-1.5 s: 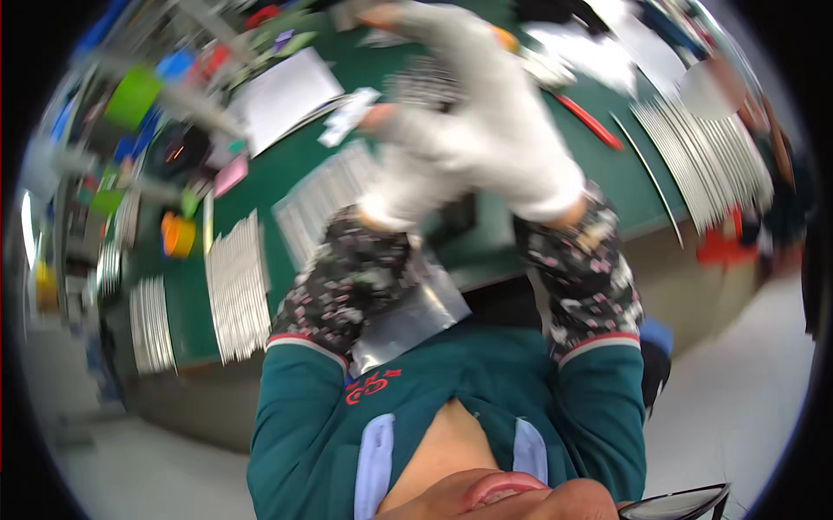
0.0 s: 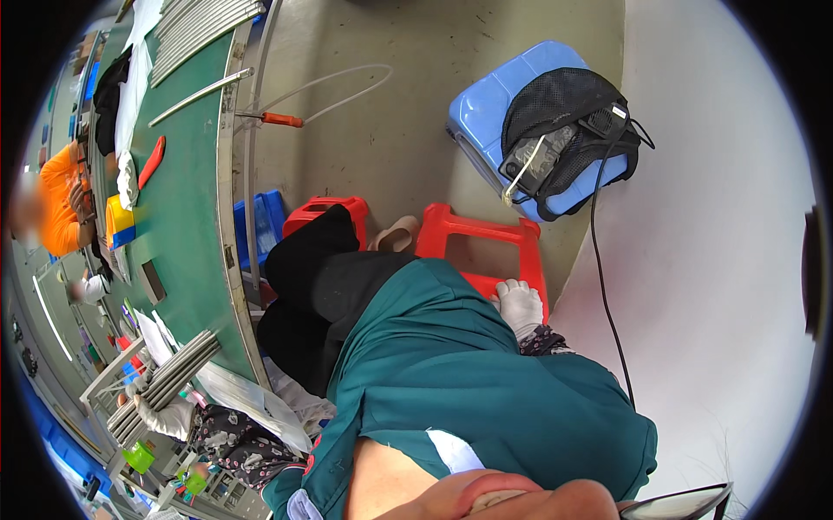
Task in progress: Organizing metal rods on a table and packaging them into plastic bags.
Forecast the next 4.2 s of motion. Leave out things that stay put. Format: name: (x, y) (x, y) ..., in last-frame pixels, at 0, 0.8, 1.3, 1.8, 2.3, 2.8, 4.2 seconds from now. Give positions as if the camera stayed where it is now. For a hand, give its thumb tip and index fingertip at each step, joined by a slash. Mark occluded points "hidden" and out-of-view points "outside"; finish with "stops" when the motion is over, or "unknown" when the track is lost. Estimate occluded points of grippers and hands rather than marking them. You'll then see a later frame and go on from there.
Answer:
bundle of metal rods: (165, 385) (164, 384) (163, 385) (163, 385) (157, 379) (153, 381) (133, 406)
left hand: (138, 396)/(123, 392) (136, 395)/(125, 387) (135, 393)/(122, 386) (135, 395)/(122, 393) (130, 390)/(115, 388) (127, 392)/(117, 380) (118, 397)/(102, 392)

